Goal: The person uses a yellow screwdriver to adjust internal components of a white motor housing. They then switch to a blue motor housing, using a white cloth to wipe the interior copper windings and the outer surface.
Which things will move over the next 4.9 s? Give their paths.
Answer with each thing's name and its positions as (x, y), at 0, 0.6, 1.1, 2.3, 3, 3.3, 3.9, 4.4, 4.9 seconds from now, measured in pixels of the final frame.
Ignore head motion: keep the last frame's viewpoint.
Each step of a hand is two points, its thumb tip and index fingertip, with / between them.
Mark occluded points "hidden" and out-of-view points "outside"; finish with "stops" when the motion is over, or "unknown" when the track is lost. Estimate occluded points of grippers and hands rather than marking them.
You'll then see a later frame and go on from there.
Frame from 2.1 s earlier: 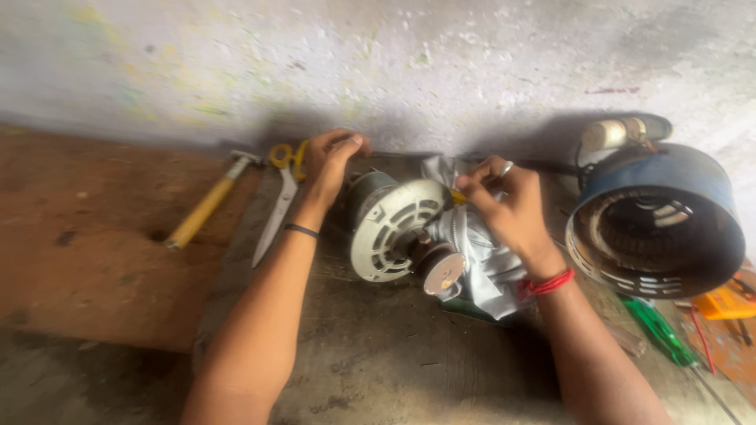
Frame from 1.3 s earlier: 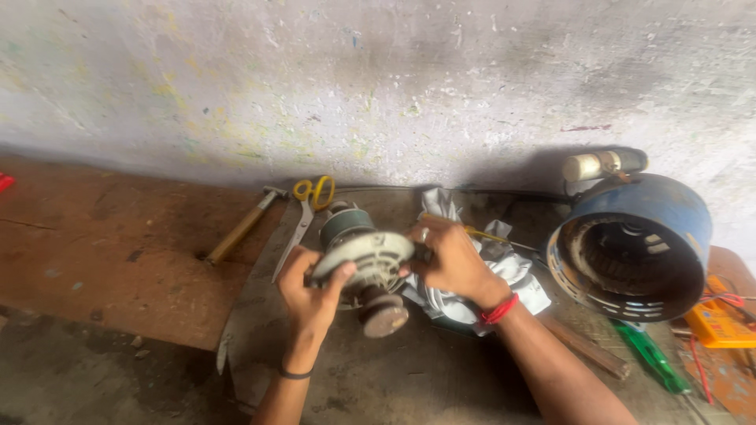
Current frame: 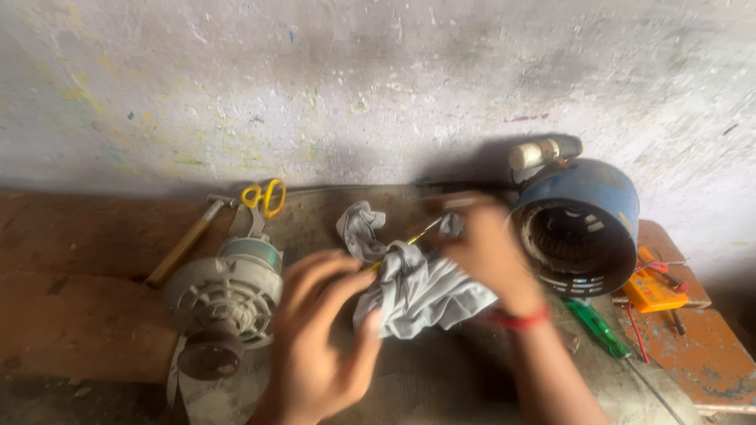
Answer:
white cloth: (423, 287) (430, 275) (430, 275) (430, 275) (401, 285) (487, 273) (477, 252) stops
blue motor housing with copper windings: (575, 229) (554, 219) (515, 215) (431, 193) (431, 192) (436, 190) (432, 190) stops
small green sandpaper piece: (420, 311) (420, 311) (420, 311) (420, 311) (420, 311) (420, 311) (422, 320) (458, 288) hidden
left hand: (376, 313)/(367, 278) (510, 222)/(503, 207) (474, 221)/(463, 229) (416, 159)/(422, 139) (437, 146)/(441, 138) (442, 145)/(447, 139) (441, 143)/(456, 138) (445, 150)/(454, 144) (445, 151)/(453, 143)
right hand: (437, 235)/(425, 202) (596, 207)/(629, 197) (569, 195)/(569, 191) (476, 156)/(479, 155) (407, 331)/(393, 316) (596, 240)/(591, 251) (431, 343)/(416, 323) (470, 299)/(462, 275) (405, 265)/(399, 226)

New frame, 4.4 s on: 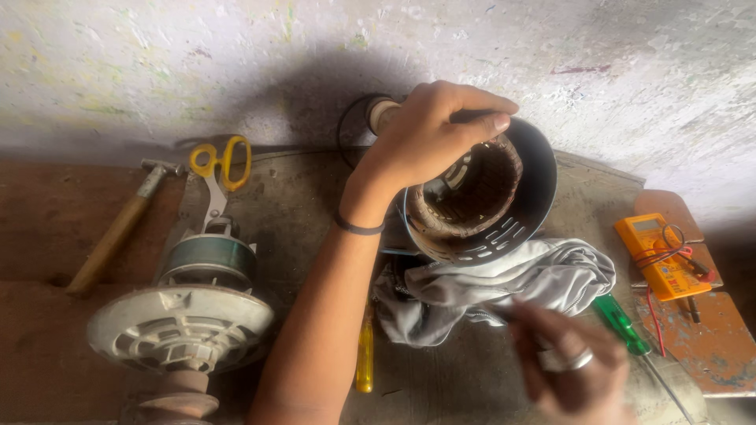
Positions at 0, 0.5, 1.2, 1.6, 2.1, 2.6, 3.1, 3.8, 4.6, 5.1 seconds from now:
left hand: (506, 124)/(513, 113) (505, 126)/(511, 111) (510, 122)/(516, 110) (508, 127)/(514, 114) (511, 117)/(516, 115) (508, 120)/(515, 119) (507, 124)/(513, 120) (509, 121)/(509, 113) (509, 121)/(508, 98) (507, 120)/(507, 101)
right hand: (519, 328)/(514, 301) (440, 291)/(431, 237) (461, 288)/(442, 242) (461, 271)/(457, 243) (445, 278)/(452, 240) (471, 276)/(442, 246) (484, 273)/(463, 239) (450, 264)/(432, 241) (459, 287)/(457, 267) (440, 266)/(428, 249)

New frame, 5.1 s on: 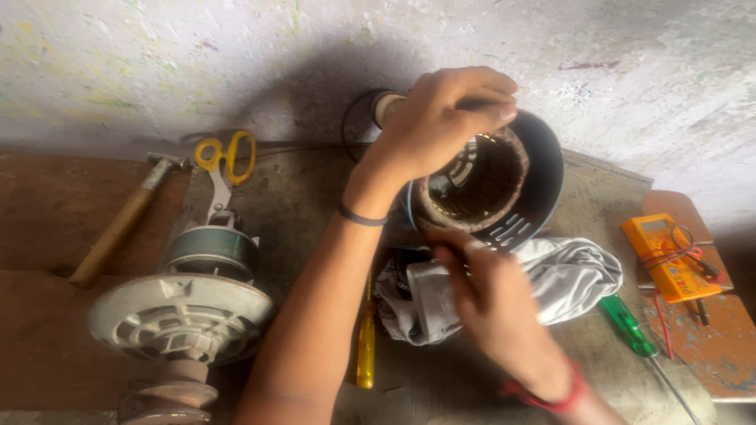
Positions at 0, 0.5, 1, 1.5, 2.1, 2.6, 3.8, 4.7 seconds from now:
blue motor housing with copper windings: (482, 179) (485, 178) (481, 179) (481, 181) (487, 184) (491, 183) (481, 194) (474, 193)
small green sandpaper piece: hidden hidden hidden hidden (421, 237) (428, 255) (401, 252) (390, 196)
left hand: (513, 113)/(514, 94) (511, 113)/(513, 93) (512, 113)/(512, 96) (510, 113)/(511, 95) (514, 113)/(511, 93) (510, 108)/(511, 110) (516, 148)/(510, 135) (514, 137)/(509, 127)
right hand: (445, 261)/(433, 244) (443, 248)/(431, 225) (441, 244)/(438, 222) (444, 246)/(443, 234) (422, 314)/(430, 216) (434, 348)/(438, 217) (394, 343)/(420, 226) (406, 328)/(400, 202)

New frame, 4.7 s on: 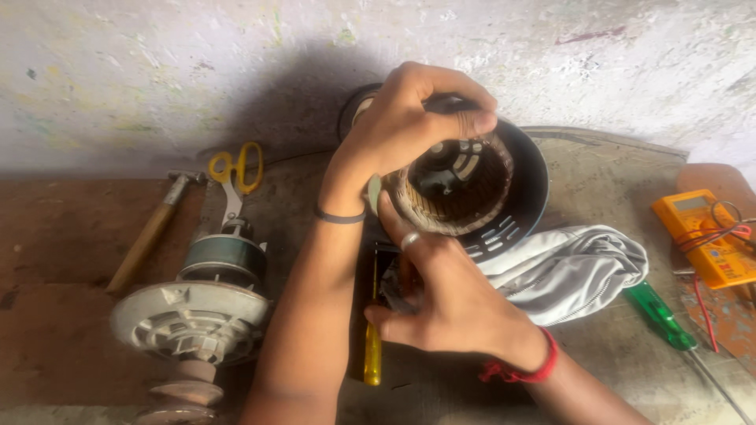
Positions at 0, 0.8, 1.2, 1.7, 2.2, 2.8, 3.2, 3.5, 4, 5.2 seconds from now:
small green sandpaper piece: (376, 195) (391, 224) (384, 193) (378, 217) (404, 233) (402, 248) (403, 248) (400, 243) (377, 220) hidden
right hand: (394, 324)/(389, 200) (403, 251)/(404, 227) (365, 297)/(396, 196) (356, 294)/(392, 204) (383, 316)/(430, 260) (406, 291)/(413, 247) (414, 280)/(415, 245) (367, 289)/(418, 228) (331, 310)/(393, 218) (386, 316)/(439, 240)

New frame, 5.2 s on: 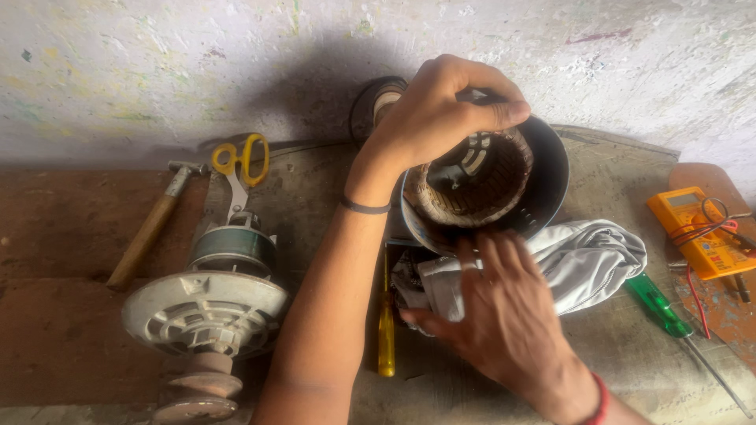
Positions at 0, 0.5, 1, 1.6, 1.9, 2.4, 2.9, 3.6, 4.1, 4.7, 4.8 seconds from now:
small green sandpaper piece: hidden hidden hidden hidden (456, 238) (433, 255) (412, 232) (427, 222) (407, 208) hidden hidden
right hand: (405, 311)/(455, 234) (421, 314)/(464, 238) (404, 314)/(452, 239) (369, 311)/(413, 223) (397, 342)/(445, 255) (419, 348)/(443, 239) (416, 349)/(426, 213) (385, 308)/(443, 248) (367, 311)/(422, 211) (426, 325)/(464, 264) (456, 311)/(508, 246)

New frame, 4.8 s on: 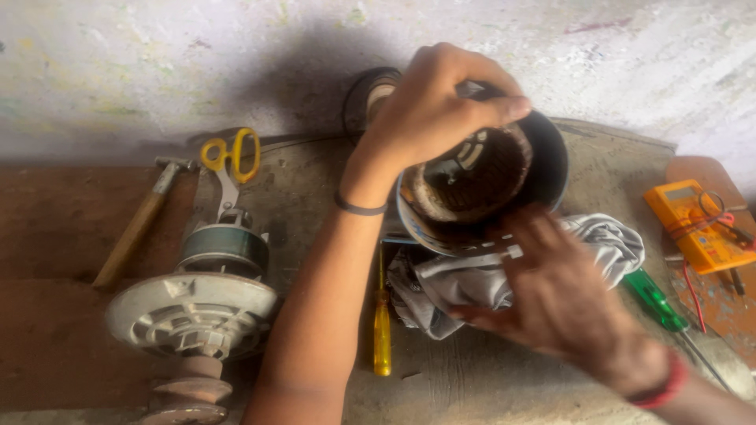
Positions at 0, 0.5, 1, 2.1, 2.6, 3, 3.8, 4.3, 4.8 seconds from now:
blue motor housing with copper windings: (480, 177) (488, 173) (492, 173) stops
left hand: (525, 108)/(525, 106) (536, 102)/(536, 100) (539, 103)/(535, 107) (543, 102)/(537, 105) (543, 102)/(537, 107) (538, 102)/(533, 102) (541, 109)/(535, 111) stops
right hand: (453, 310)/(506, 245) (410, 315)/(458, 265) (420, 337)/(451, 265) (476, 287)/(520, 204) (482, 298)/(514, 239) (456, 294)/(503, 218) (383, 315)/(438, 230) (407, 280)/(456, 227) (391, 310)/(450, 223)

